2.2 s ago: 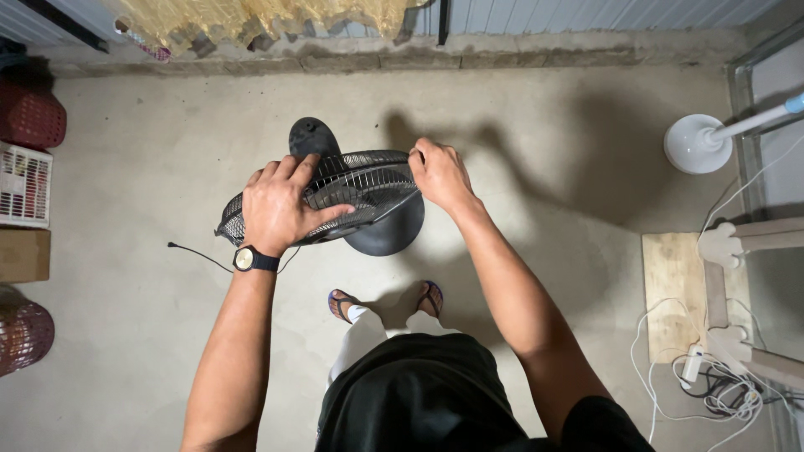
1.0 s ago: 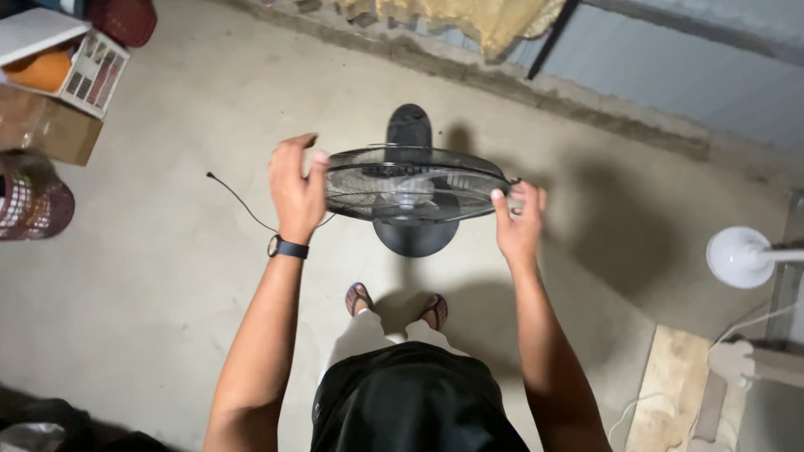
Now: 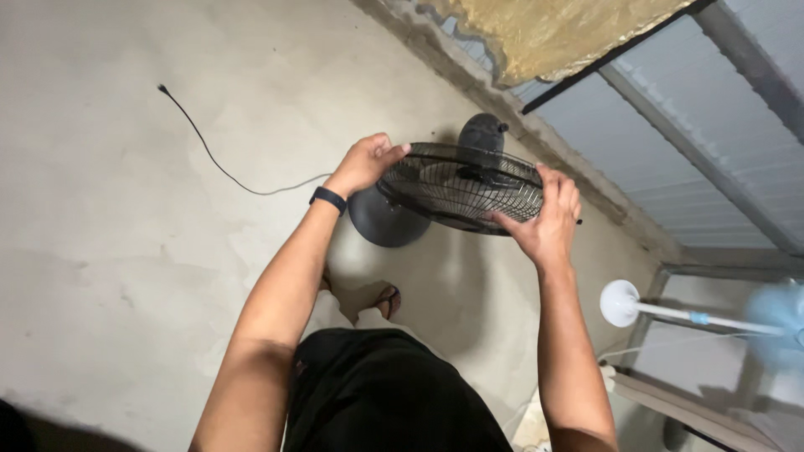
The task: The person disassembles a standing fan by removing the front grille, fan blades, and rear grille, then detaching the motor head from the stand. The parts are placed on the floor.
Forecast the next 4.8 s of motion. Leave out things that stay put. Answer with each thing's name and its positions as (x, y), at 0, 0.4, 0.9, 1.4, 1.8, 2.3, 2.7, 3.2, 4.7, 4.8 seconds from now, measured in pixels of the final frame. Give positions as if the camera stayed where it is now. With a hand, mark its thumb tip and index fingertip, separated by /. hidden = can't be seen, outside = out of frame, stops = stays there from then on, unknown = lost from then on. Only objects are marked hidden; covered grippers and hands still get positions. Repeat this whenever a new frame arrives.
black wire front fan grille: (460, 201) (457, 197) (459, 195) (460, 193) (456, 192) (457, 198) (460, 197) (461, 197) (410, 215) (409, 215)
left hand: (407, 148)/(382, 162) (407, 145)/(388, 156) (410, 140)/(393, 153) (404, 145)/(387, 160) (364, 135)/(367, 147) (368, 164)/(377, 175) (373, 164)/(376, 175) (373, 171)/(375, 173) (330, 177)/(341, 174) (335, 178)/(346, 174)
right hand: (490, 217)/(538, 166) (486, 218)/(535, 165) (488, 220)/(537, 165) (487, 218)/(548, 166) (487, 217)/(545, 171) (488, 216)/(544, 173) (485, 215)/(542, 173) (485, 214)/(542, 170) (504, 228)/(489, 224) (499, 228)/(488, 224)

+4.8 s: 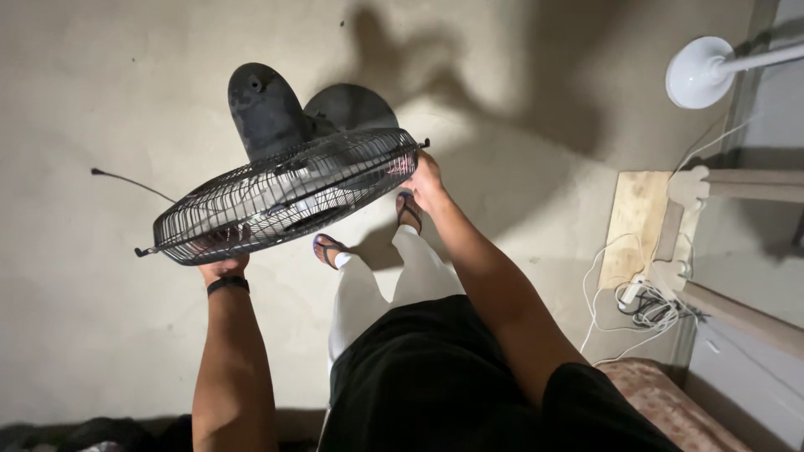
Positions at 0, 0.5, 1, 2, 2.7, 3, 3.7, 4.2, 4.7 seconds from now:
black wire front fan grille: (294, 210) (295, 219) (296, 224) (330, 255) (296, 367) outside outside outside outside
left hand: (193, 227)/(210, 208) (191, 227)/(208, 211) (191, 231)/(208, 218) (231, 253)/(230, 249) (244, 360)/(246, 354) (258, 418)/(262, 392) outside/(373, 441) (423, 398)/(419, 395) (423, 385)/(424, 386)
right hand: (409, 152)/(396, 153) (403, 154)/(396, 149) (398, 151)/(392, 138) (416, 174)/(413, 167) (374, 235)/(362, 243) (363, 297)/(348, 277) (349, 383)/(329, 364) (359, 381)/(351, 364) (403, 318)/(405, 309)

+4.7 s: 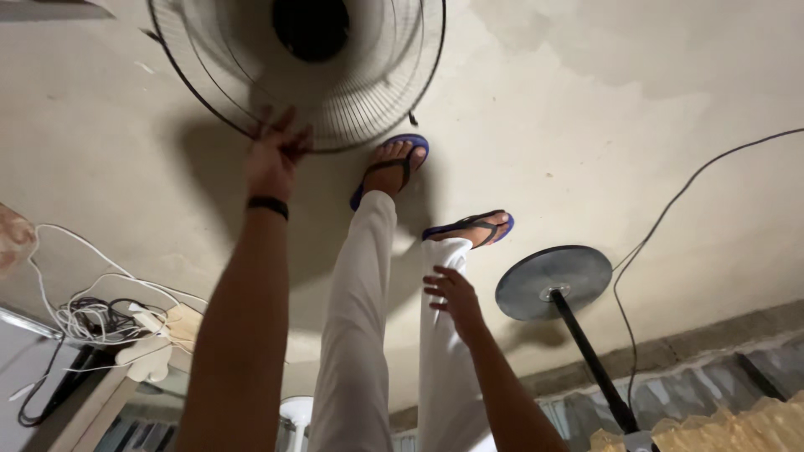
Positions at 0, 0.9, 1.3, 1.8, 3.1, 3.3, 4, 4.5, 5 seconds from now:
black wire front fan grille: (309, 30) (297, 63) (303, 31) stops
left hand: (288, 136)/(270, 107) (282, 107)/(286, 95) (282, 122)/(274, 135) (344, 252)/(332, 238) outside outside outside outside outside
right hand: (440, 278)/(435, 268) (431, 266)/(424, 259) (440, 277)/(433, 266) (536, 354)/(528, 333) outside outside outside outside outside

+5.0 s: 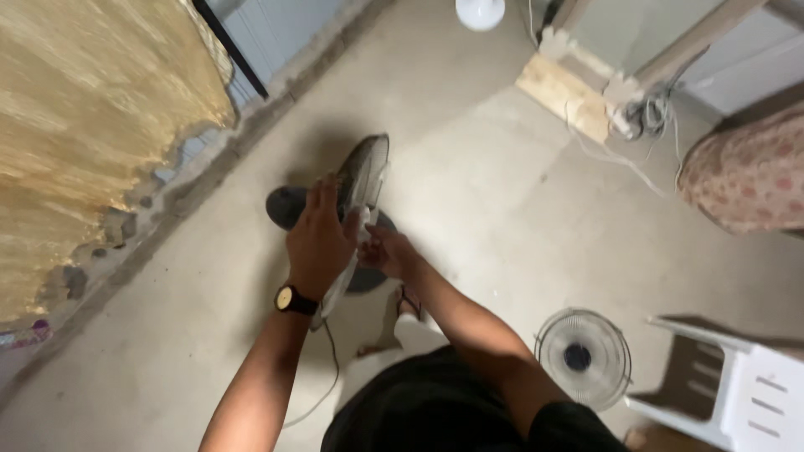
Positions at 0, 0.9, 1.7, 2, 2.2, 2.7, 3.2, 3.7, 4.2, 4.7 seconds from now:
left hand: (358, 208)/(328, 168) (356, 224)/(339, 173) (356, 218)/(338, 177) (357, 220)/(340, 177) (358, 233)/(339, 176) (364, 235)/(340, 177) (354, 229)/(342, 181) stops
right hand: (370, 223)/(374, 238) (370, 225)/(372, 233) (374, 229)/(372, 233) (372, 226)/(375, 237) (371, 229)/(374, 237) (369, 238)/(373, 234) (378, 227)/(374, 237) (372, 240)/(375, 242) (380, 233)/(373, 240) (383, 231)/(371, 247)

